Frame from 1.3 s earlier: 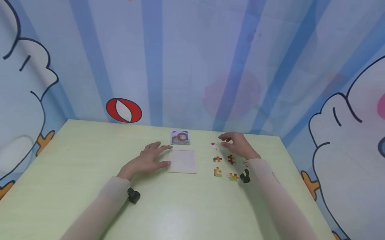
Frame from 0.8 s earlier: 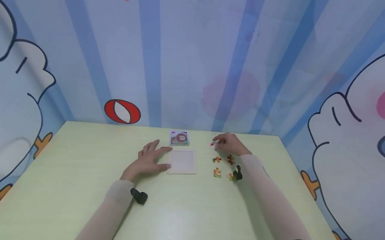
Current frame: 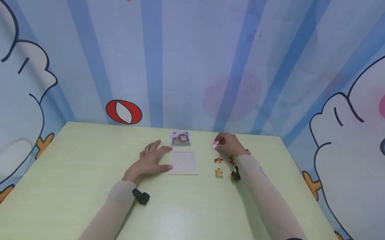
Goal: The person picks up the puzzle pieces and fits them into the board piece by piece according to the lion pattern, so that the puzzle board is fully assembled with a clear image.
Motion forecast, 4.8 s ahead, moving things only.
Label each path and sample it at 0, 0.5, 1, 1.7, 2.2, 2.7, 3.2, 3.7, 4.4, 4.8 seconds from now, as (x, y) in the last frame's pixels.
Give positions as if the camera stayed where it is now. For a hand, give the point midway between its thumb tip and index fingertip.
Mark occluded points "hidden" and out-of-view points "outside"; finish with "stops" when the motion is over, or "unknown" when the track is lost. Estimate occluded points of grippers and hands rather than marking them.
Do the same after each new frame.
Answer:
white puzzle piece with pink spot: (215, 145) (216, 143) (203, 141) (183, 152) (177, 155) stops
right hand: (213, 143) (214, 140) (202, 138) (185, 147) (179, 150) (178, 149) (178, 150) (178, 150) (181, 146) (194, 142)

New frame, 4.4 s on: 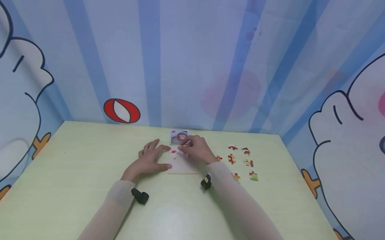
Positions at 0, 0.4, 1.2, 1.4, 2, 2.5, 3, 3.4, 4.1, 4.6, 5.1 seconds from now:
white puzzle piece with red-brown mane arc: hidden hidden (231, 147) (232, 147) (231, 146) (225, 144) (212, 146) (204, 148) (190, 149) (185, 151) (182, 154)
right hand: (180, 145) (193, 141) (226, 139) (229, 141) (229, 143) (224, 141) (212, 143) (205, 144) (193, 145) (187, 146) (185, 149)

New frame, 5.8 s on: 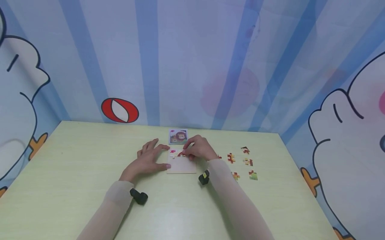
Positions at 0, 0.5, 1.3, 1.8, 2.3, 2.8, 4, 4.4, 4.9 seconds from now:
puzzle piece with dark corner and red patch: (245, 150) (245, 150) (245, 150) (245, 150) (245, 150) (245, 150) (245, 150) (246, 147) (239, 143)
right hand: (184, 149) (185, 149) (185, 148) (201, 142) (224, 143) (237, 145) (240, 146) (242, 144) (235, 139)

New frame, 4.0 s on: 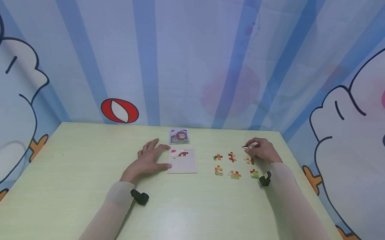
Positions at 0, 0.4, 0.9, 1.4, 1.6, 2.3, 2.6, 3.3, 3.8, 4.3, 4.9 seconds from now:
puzzle piece with dark corner and red patch: (246, 149) (247, 146) (240, 142) (229, 142) (225, 143) (206, 145) (201, 147) (189, 153) stops
right hand: (241, 145) (243, 142) (236, 138) (227, 137) (223, 138) (205, 141) (200, 143) (191, 147) (190, 148) (189, 149) (190, 144)

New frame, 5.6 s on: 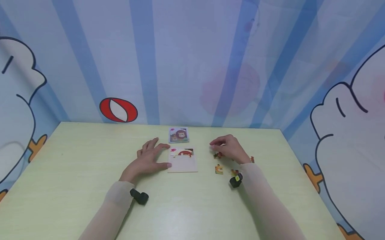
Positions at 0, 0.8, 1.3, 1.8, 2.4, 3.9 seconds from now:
green and orange puzzle piece: (218, 156) (217, 155) (211, 153) (204, 152) (190, 154) (175, 159)
right hand: (209, 144) (216, 152) (210, 149) (205, 148) (192, 149) (178, 153)

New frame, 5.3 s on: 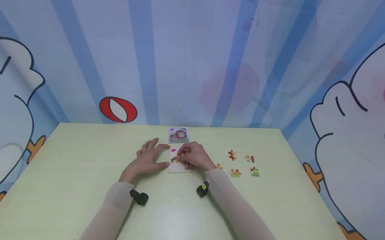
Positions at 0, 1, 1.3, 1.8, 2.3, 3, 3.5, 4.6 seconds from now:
red and yellow lion-face puzzle piece: (232, 155) (232, 155) (232, 155) (232, 154) (232, 154) (232, 154) (230, 153) (204, 151)
right hand: (178, 154) (189, 147) (199, 146) (214, 147) (226, 147) (229, 152) (229, 150) (204, 148)

